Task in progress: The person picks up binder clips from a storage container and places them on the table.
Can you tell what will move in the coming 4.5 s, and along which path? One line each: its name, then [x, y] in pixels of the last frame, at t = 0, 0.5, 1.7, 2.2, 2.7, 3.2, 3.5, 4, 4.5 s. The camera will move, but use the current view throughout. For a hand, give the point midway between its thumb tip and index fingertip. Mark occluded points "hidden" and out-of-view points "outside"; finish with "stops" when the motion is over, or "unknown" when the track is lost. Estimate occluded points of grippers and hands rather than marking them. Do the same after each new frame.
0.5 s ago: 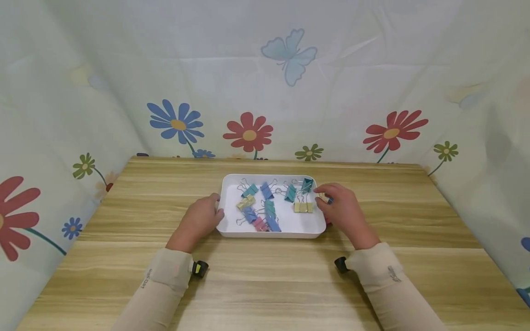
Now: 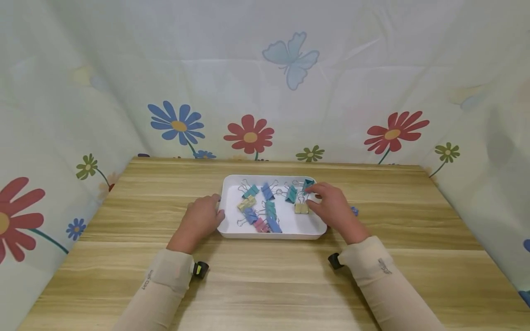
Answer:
yellow binder clip: [302, 209] [302, 209] [300, 216] [301, 210] [307, 205] [317, 205] [327, 208] [338, 214] [339, 222]
right hand: [308, 196] [305, 196] [305, 204] [309, 199] [318, 195] [329, 196] [340, 198] [350, 204] [350, 214]

